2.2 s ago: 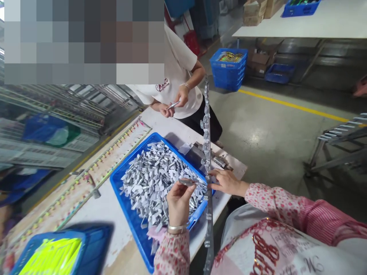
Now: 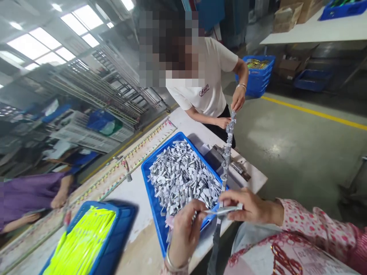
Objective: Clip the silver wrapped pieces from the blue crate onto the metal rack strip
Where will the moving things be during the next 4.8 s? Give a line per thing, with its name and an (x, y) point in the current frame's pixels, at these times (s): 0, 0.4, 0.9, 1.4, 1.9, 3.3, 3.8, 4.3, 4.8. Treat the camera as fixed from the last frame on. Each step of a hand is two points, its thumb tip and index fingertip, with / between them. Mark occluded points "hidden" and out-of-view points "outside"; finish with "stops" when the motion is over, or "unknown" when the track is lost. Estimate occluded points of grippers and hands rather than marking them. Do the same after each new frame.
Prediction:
silver wrapped piece: (226, 210) (231, 219) (221, 201) (202, 197) (209, 193) hidden hidden hidden hidden
silver wrapped piece: hidden hidden hidden hidden hidden hidden (212, 191) (224, 246) (219, 262)
left hand: (201, 213)/(203, 216) (216, 230)/(220, 227) (223, 216)/(214, 203) (210, 201)/(208, 199) (214, 197)/(213, 195) (209, 192)/(209, 192) (210, 189)/(209, 194) (208, 261)/(209, 257) (217, 273)/(206, 261)
right hand: (229, 221)/(219, 202) (235, 227)/(226, 221) (227, 229)/(230, 217) (232, 204)/(232, 193) (221, 201)/(226, 194) (244, 203)/(243, 204) (253, 213)/(252, 216) (239, 258)/(228, 236) (230, 269)/(219, 240)

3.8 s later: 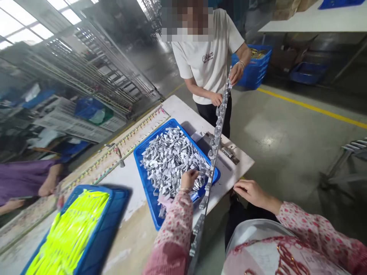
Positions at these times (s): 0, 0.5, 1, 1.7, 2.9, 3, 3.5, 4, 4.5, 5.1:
silver wrapped piece: (201, 173) (203, 206) (197, 218) (185, 187) hidden hidden hidden hidden hidden hidden
silver wrapped piece: hidden hidden hidden hidden hidden hidden (184, 187) (185, 223) (193, 242) (178, 194)
left hand: (199, 172)/(198, 176) (187, 216)/(189, 215) (194, 225)/(187, 219) (188, 193)/(185, 185) (187, 178)/(187, 170) (187, 183)/(189, 178) (184, 187)/(185, 188) (180, 229)/(178, 230) (191, 254)/(188, 237) (183, 199)/(180, 191)
right hand: (236, 188)/(235, 192) (215, 214)/(208, 200) (205, 220)/(199, 202) (208, 192)/(212, 183) (205, 194)/(211, 186) (208, 194)/(211, 185) (218, 196)/(218, 197) (197, 226)/(196, 219) (196, 242)/(191, 228) (193, 207)/(199, 191)

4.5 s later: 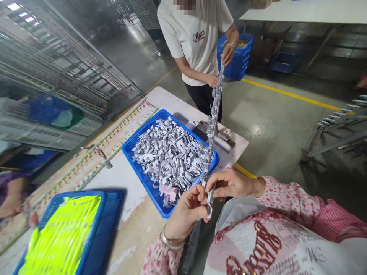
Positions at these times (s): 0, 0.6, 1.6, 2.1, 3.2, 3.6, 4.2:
silver wrapped piece: (209, 202) (184, 173) (197, 179) hidden hidden hidden hidden
silver wrapped piece: hidden hidden hidden hidden (214, 244) (188, 212) (189, 196)
left hand: (211, 210)/(203, 203) (189, 176)/(185, 171) (188, 179)/(189, 172) (190, 177)/(191, 175) (219, 261)/(206, 238) (193, 219)/(189, 214) (191, 199)/(190, 196)
right hand: (213, 199)/(205, 192) (198, 185)/(201, 172) (202, 185)/(206, 178) (206, 184)/(207, 176) (225, 252)/(210, 228) (202, 225)/(201, 220) (201, 196)/(208, 190)

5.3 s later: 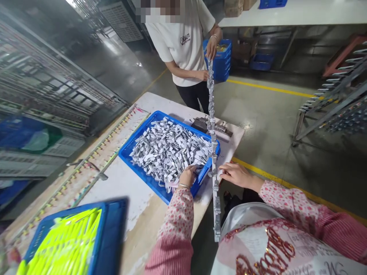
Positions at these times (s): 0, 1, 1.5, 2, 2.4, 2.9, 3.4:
silver wrapped piece: hidden hidden hidden hidden (190, 230) (203, 192) (207, 186)

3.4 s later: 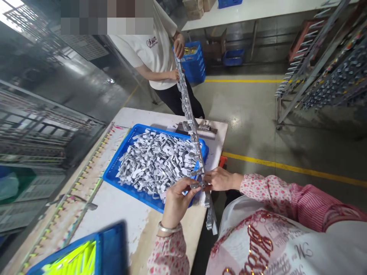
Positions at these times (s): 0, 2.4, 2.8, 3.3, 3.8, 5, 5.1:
silver wrapped piece: hidden outside (186, 236) (196, 199) (204, 198) hidden hidden
left hand: (199, 187)/(198, 187) outside/(232, 265) (197, 243)/(192, 234) (200, 202)/(196, 199) (204, 205)/(203, 202) (179, 179)/(181, 177) (179, 178)/(181, 177)
right hand: (202, 190)/(206, 182) outside/(235, 272) (220, 204)/(217, 191) (207, 201)/(211, 192) (207, 202)/(211, 194) (222, 199)/(221, 199) (223, 199)/(222, 199)

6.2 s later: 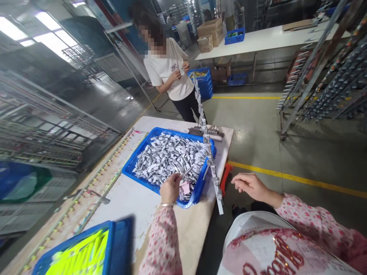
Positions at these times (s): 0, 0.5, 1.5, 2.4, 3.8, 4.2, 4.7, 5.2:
silver wrapped piece: (184, 175) (221, 234) (204, 204) (213, 196) hidden hidden hidden hidden
silver wrapped piece: hidden hidden hidden hidden hidden (200, 122) (200, 134) (201, 135)
left hand: (181, 177)/(180, 178) (215, 239)/(214, 246) (212, 209)/(210, 208) (214, 197)/(215, 198) (196, 138)/(194, 135) (200, 125)/(197, 122) (199, 128)/(199, 128) (202, 130)/(201, 129)
right hand: (236, 182)/(232, 185) (226, 220)/(220, 223) (223, 201)/(220, 187) (215, 203)/(222, 195) (227, 165)/(226, 168) (212, 135)/(211, 134) (201, 142)/(202, 140) (201, 142)/(202, 141)

